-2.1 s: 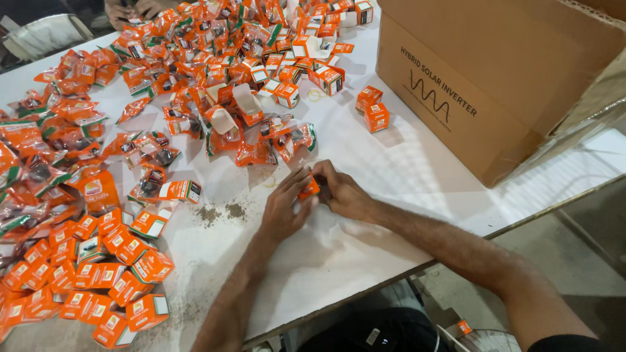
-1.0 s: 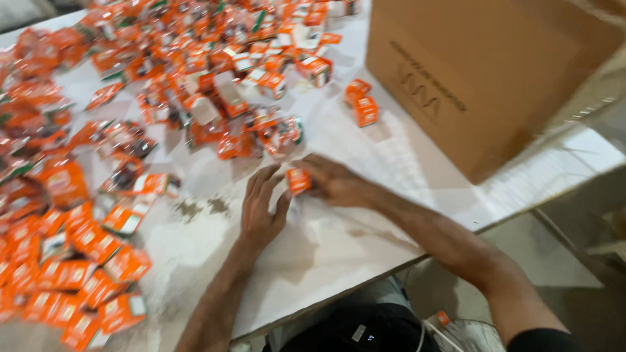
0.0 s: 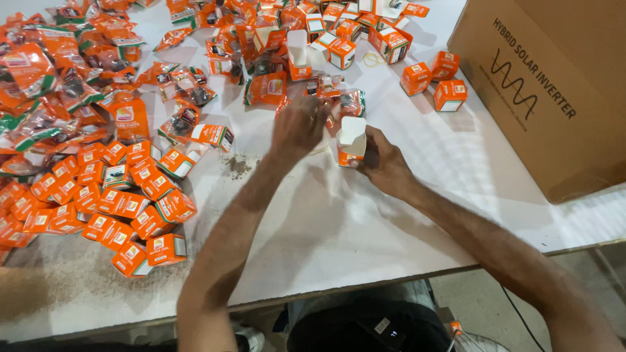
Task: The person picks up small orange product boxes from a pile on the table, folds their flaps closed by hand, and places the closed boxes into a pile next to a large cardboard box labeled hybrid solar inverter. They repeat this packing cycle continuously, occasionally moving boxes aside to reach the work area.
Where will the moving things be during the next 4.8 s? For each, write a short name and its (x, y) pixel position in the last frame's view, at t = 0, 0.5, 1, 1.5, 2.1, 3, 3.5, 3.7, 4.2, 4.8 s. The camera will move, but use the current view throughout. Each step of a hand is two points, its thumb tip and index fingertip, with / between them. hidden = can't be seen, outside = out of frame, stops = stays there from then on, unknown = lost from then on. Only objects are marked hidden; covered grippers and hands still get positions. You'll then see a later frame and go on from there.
small orange box 2: (351, 149) (342, 154) (345, 148) (342, 147) (336, 149) (346, 144) (336, 135) (401, 82) (443, 61) (443, 61)
small orange box 3: (212, 136) (212, 136) (212, 136) (212, 136) (212, 136) (212, 136) (212, 136) (195, 128) (372, 114) (339, 146)
orange and clear plastic packet 1: (298, 110) (332, 121) (347, 138) (344, 142) (333, 149) hidden hidden hidden hidden hidden
orange and clear plastic packet 2: (347, 105) (347, 105) (347, 105) (347, 105) (347, 105) (347, 105) (347, 105) (347, 105) (343, 84) (325, 135)
left hand: (328, 120)/(323, 117) (316, 141)/(310, 121) (337, 160)/(338, 142) (335, 144)/(322, 130) (321, 136)/(332, 132) (341, 144)/(340, 136) (326, 154)/(323, 127) (225, 114)/(180, 77) (339, 81)/(357, 44) (332, 122)/(323, 113)
right hand: (349, 163)/(359, 126) (341, 168)/(340, 141) (342, 171)/(338, 138) (339, 173)/(334, 132) (344, 161)/(336, 130) (346, 156)/(352, 129) (348, 149)/(341, 126) (384, 109)/(407, 61) (377, 108)/(391, 77) (344, 149)/(337, 119)

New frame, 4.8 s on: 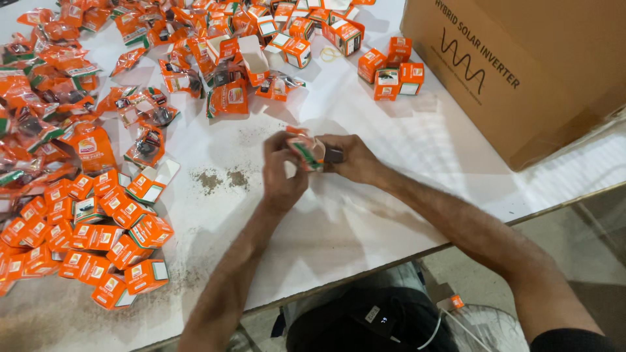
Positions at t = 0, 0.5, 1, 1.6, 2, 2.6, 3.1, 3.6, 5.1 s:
small orange box 3: (318, 156) (324, 156) (312, 160) (317, 161) (316, 158) (343, 108) (363, 64) stops
small orange box 4: (254, 63) (254, 63) (254, 63) (254, 63) (254, 63) (254, 63) (339, 99) (324, 127) (305, 157)
orange and clear plastic packet 3: (279, 86) (279, 86) (279, 86) (279, 86) (279, 86) (279, 86) (279, 86) (287, 95) (302, 157)
left hand: (305, 154)/(296, 151) (313, 154)/(306, 139) (307, 155)/(309, 144) (308, 155)/(309, 140) (313, 166)/(311, 157) (290, 133)/(286, 116) (324, 107)/(331, 103) (295, 103)/(287, 93) (290, 156)/(300, 146)
right hand: (319, 169)/(309, 145) (321, 172)/(314, 142) (321, 174)/(313, 149) (322, 172)/(320, 152) (321, 171)/(326, 146) (338, 133)/(343, 98) (338, 116)/(361, 76) (329, 143)/(327, 112) (323, 170)/(301, 149)

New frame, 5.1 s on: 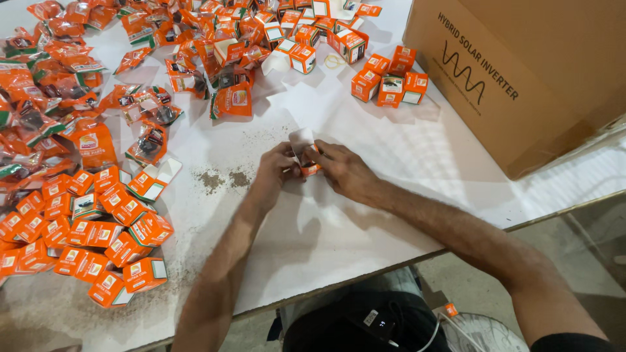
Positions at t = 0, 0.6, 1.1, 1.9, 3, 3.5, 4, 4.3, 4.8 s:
small orange box 4: (308, 160) (314, 158) (320, 164) (348, 80) stops
small orange box 5: (284, 51) (284, 51) (284, 51) (284, 51) (317, 141) (322, 146) (308, 149) (305, 154) (302, 153)
orange and clear plastic packet 4: (232, 101) (232, 101) (232, 101) (232, 101) (258, 117) (316, 142) (304, 142) (302, 143) hidden
left hand: (296, 158)/(305, 149) (312, 170)/(312, 155) (312, 171)/(309, 168) (274, 71)/(277, 49) (262, 131)/(253, 111) (303, 161)/(301, 133) (294, 142)/(280, 126) (299, 138)/(293, 139) (299, 138)/(296, 137)
right hand: (326, 172)/(307, 151) (323, 173)/(323, 149) (325, 173)/(315, 159) (331, 127)/(329, 93) (315, 152)/(314, 121) (311, 165)/(306, 138) (307, 169)/(301, 132) (307, 169)/(295, 136) (305, 166)/(305, 141)

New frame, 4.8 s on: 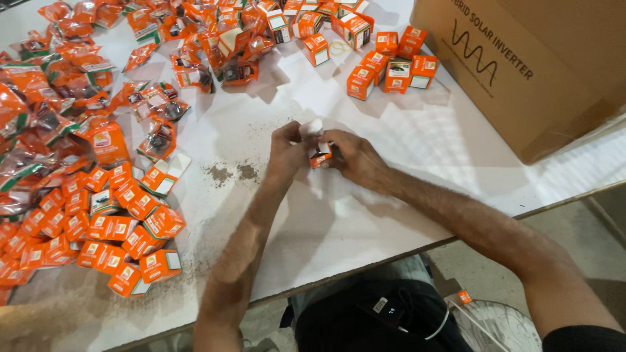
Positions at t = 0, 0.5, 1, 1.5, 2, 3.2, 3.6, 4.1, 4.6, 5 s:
small orange box 5: (319, 152) (321, 149) (319, 146) (329, 38) (359, 30) stops
small orange box 6: hidden hidden hidden hidden (299, 41) (308, 145) (309, 143) (309, 147) (312, 152) (312, 152)
orange and clear plastic packet 5: hidden hidden hidden hidden hidden (235, 112) (255, 127) (261, 124) (294, 142) (300, 147)
left hand: (317, 139)/(315, 138) (318, 154)/(318, 145) (309, 163)/(310, 145) (231, 42)/outside (286, 29)/(280, 21) (262, 130)/(259, 96) (277, 142)/(252, 114) (267, 137)/(257, 111) (296, 158)/(294, 136) (298, 150)/(294, 137)
right hand: (324, 165)/(324, 143) (324, 165)/(333, 140) (318, 163)/(310, 126) (328, 50)/(325, 19) (294, 59)/(303, 17) (305, 163)/(303, 130) (308, 163)/(304, 130) (312, 167)/(308, 133) (305, 169)/(302, 136) (306, 173)/(301, 136)

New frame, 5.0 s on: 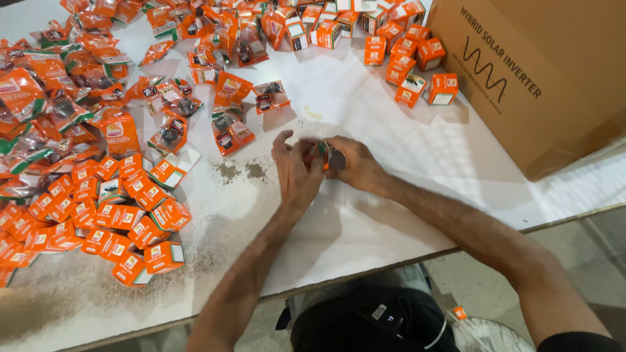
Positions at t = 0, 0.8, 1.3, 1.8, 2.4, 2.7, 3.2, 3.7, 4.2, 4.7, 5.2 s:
small orange box 6: (329, 158) (316, 162) (321, 158) (321, 158) (372, 90) stops
small orange box 7: (168, 173) (168, 173) (168, 173) (168, 173) (267, 150) (325, 145) (318, 157) (327, 155) (329, 155) (317, 157) (317, 158)
orange and clear plastic packet 6: (231, 132) (231, 132) (231, 132) (231, 132) (231, 132) (228, 120) (257, 138) (322, 151) (325, 152) hidden hidden
left hand: (318, 156)/(314, 144) (306, 148)/(312, 147) (318, 168)/(317, 149) (311, 174)/(320, 161) (268, 152)/(265, 144) (261, 143)/(251, 110) (265, 142)/(249, 123) (316, 161)/(319, 137) (313, 150)/(297, 133) (313, 156)/(317, 147) (313, 145)/(315, 143)
right hand: (323, 177)/(321, 143) (327, 173)/(318, 149) (325, 170)/(332, 147) (323, 172)/(318, 153) (306, 179)/(310, 138) (320, 158)/(329, 127) (319, 174)/(320, 145) (320, 173)/(327, 147) (319, 176)/(321, 141) (321, 173)/(319, 147) (320, 174)/(322, 151)

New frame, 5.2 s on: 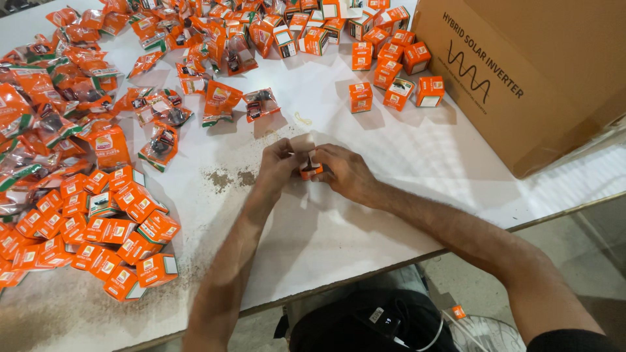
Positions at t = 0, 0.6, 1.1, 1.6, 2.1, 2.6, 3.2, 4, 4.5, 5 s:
small orange box 7: (310, 164) (311, 162) (316, 160) (343, 70) hidden hidden hidden hidden hidden hidden
small orange box 8: hidden hidden hidden hidden hidden hidden (299, 95) (306, 144) (311, 167) (331, 169)
orange and clear plastic packet 7: (261, 104) (261, 104) (261, 104) (261, 104) (261, 104) (261, 104) (217, 170) (246, 184) (263, 192) (318, 153)
left hand: (305, 153)/(307, 151) (308, 168)/(308, 161) (301, 182)/(314, 172) (296, 167)/(291, 145) (292, 141)/(284, 115) (292, 134)/(282, 105) (196, 135)/(182, 118) (222, 175)/(233, 138) (243, 207)/(250, 175) (320, 160)/(318, 143)
right hand: (313, 181)/(314, 158) (311, 177)/(324, 152) (312, 177)/(315, 151) (347, 82)/(346, 57) outside outside (275, 46)/(281, 21) (310, 133)/(300, 140) (312, 183)/(311, 149) (318, 183)/(320, 158)

